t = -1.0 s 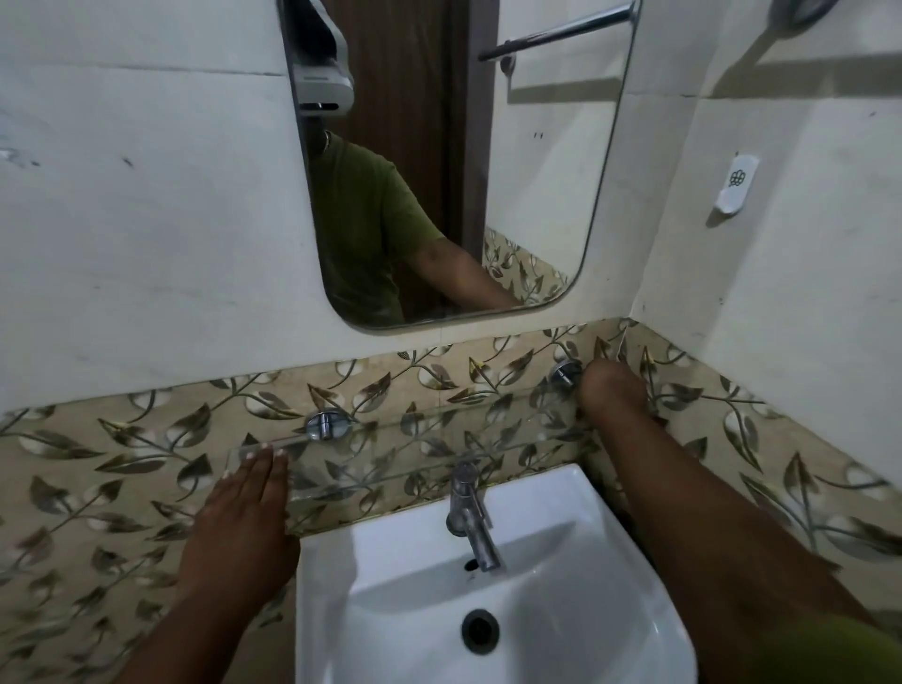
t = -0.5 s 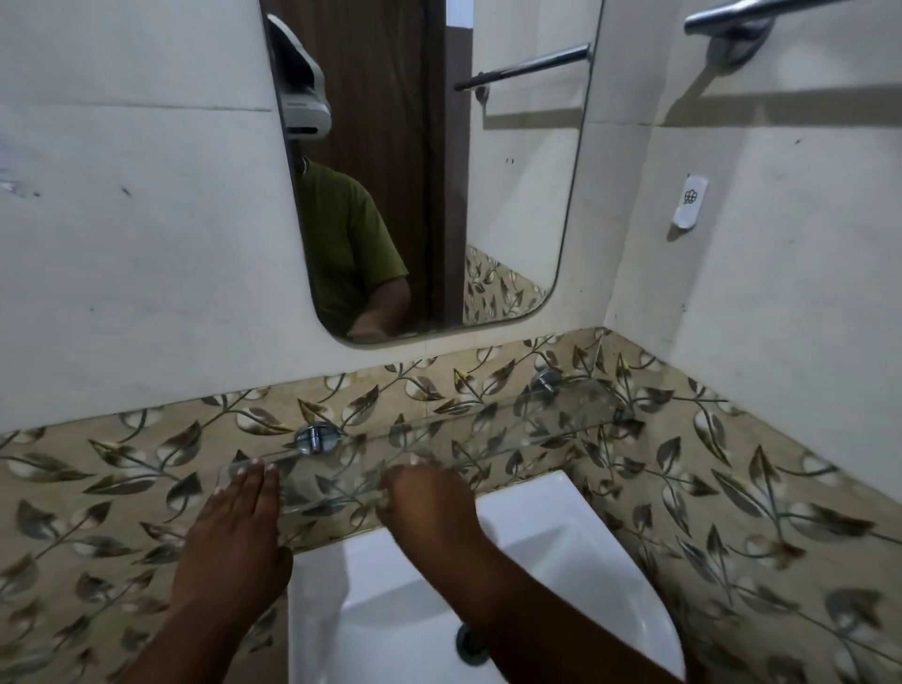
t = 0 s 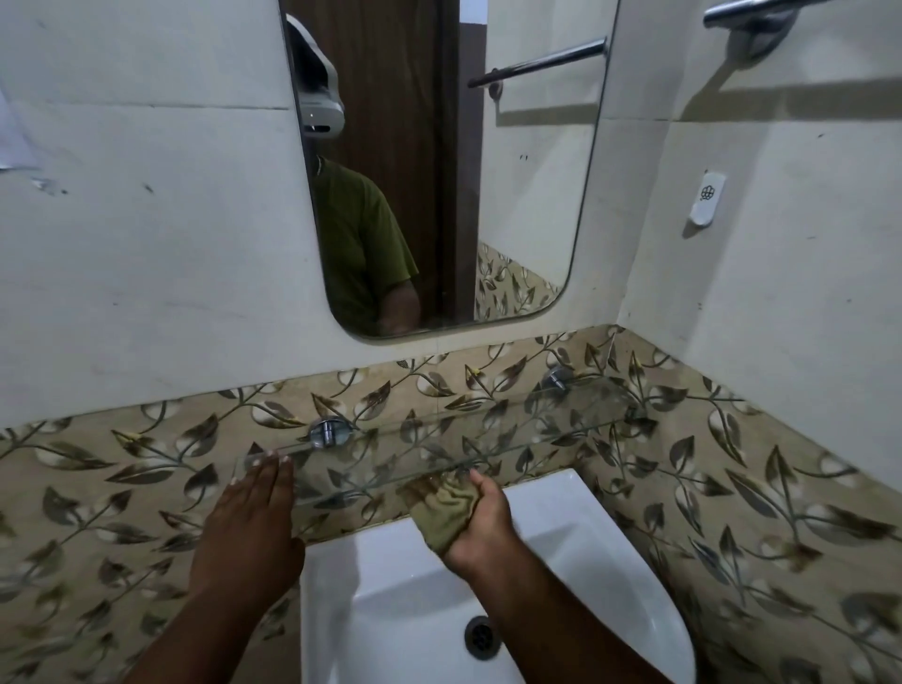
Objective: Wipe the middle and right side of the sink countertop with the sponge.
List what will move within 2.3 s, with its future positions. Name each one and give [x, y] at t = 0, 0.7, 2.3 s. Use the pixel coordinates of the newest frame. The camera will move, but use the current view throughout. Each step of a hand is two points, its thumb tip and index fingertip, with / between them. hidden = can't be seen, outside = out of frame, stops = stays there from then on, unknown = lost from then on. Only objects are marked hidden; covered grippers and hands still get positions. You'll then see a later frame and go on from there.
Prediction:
olive green sponge cloth: [443, 511] [609, 465] [566, 496]
left hand: [282, 570]/[277, 481] [283, 575]/[275, 485] [319, 549]/[281, 509]
right hand: [461, 473]/[425, 464] [638, 473]/[613, 442] [620, 536]/[617, 515]

